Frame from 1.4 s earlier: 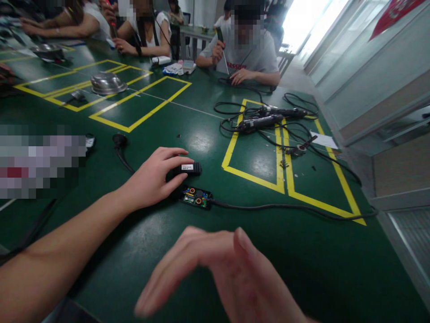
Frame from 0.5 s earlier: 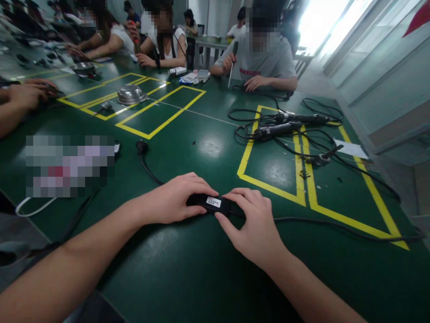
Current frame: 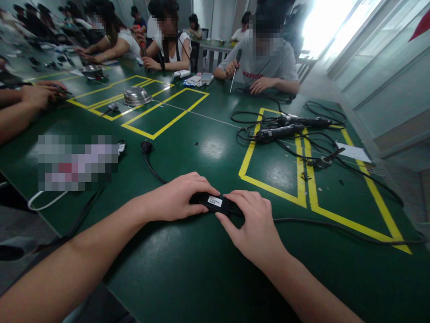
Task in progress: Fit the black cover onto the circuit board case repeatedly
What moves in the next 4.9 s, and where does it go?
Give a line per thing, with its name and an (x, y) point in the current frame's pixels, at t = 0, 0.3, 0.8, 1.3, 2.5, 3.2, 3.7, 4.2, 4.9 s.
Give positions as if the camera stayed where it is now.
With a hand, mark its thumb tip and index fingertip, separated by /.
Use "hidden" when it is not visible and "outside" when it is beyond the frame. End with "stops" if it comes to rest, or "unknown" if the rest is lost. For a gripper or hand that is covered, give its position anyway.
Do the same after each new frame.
black cover with white label: (214, 202) (209, 179) (206, 175) (206, 175) (211, 198) (213, 202) (207, 182) stops
left hand: (209, 211)/(219, 199) (206, 188)/(211, 172) (198, 201)/(197, 201) (199, 196)/(199, 201) (206, 205)/(217, 190) (208, 208)/(221, 195) (201, 185)/(200, 184) (199, 200)/(198, 200) (196, 197)/(200, 201)
right hand: (221, 210)/(222, 200) (226, 207)/(231, 193) (228, 207)/(227, 212) (233, 205)/(228, 212) (227, 217)/(226, 188) (219, 211)/(222, 201) (231, 208)/(227, 211) (227, 209)/(223, 210) (232, 207)/(228, 212)

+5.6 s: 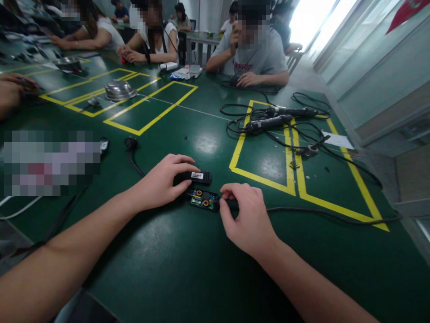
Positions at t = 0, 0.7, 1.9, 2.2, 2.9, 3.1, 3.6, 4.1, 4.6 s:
black cover with white label: (198, 177) (202, 198) (201, 178) stops
left hand: (191, 181)/(200, 174) (196, 205)/(207, 193) (192, 198)/(186, 196) (190, 195)/(188, 198) (190, 196)/(188, 202) (189, 196)/(188, 202) (193, 196)/(198, 199) (196, 200)/(198, 206) (198, 201)/(197, 206)
right hand: (223, 201)/(218, 197) (213, 207)/(211, 195) (219, 203)/(218, 207) (219, 202)/(217, 206) (220, 201)/(219, 209) (220, 201)/(219, 208) (216, 213)/(205, 205) stops

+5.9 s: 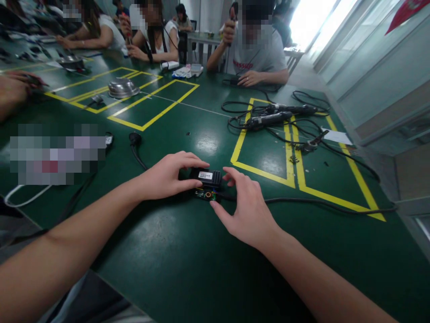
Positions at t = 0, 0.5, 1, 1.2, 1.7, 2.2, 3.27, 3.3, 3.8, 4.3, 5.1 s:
black cover with white label: (206, 177) (205, 190) (197, 163) (198, 167) (198, 166) (198, 166) (198, 166) (198, 166) (197, 167) (207, 189) (196, 162)
left hand: (202, 185)/(210, 169) (201, 198)/(211, 185) (195, 170)/(192, 161) (195, 172)/(193, 169) (196, 190)/(190, 190) (192, 187)/(193, 188) (191, 186)/(190, 189) (191, 186)/(190, 189) (196, 173)/(202, 162) (204, 196)/(213, 183) (192, 166)/(191, 163)
right hand: (215, 201)/(219, 169) (213, 198)/(213, 188) (222, 194)/(223, 189) (222, 195)/(222, 200) (221, 194)/(221, 198) (229, 193)/(224, 197) (227, 195)/(226, 197) (227, 195)/(225, 197) (226, 198)/(222, 183) (216, 198)/(217, 189) (227, 200)/(226, 197)

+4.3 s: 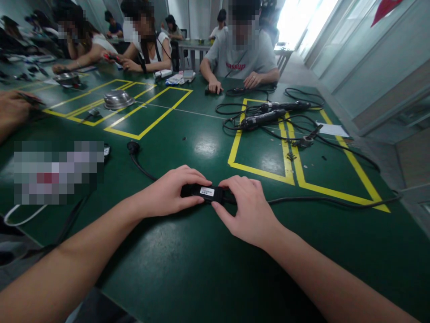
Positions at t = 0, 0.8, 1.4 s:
black cover with white label: (207, 193) (194, 167) (195, 166)
left hand: (204, 200)/(213, 187) (190, 171)/(189, 168) (193, 190)/(192, 190)
right hand: (216, 201)/(217, 192) (228, 202)/(227, 200) (223, 194)/(220, 195)

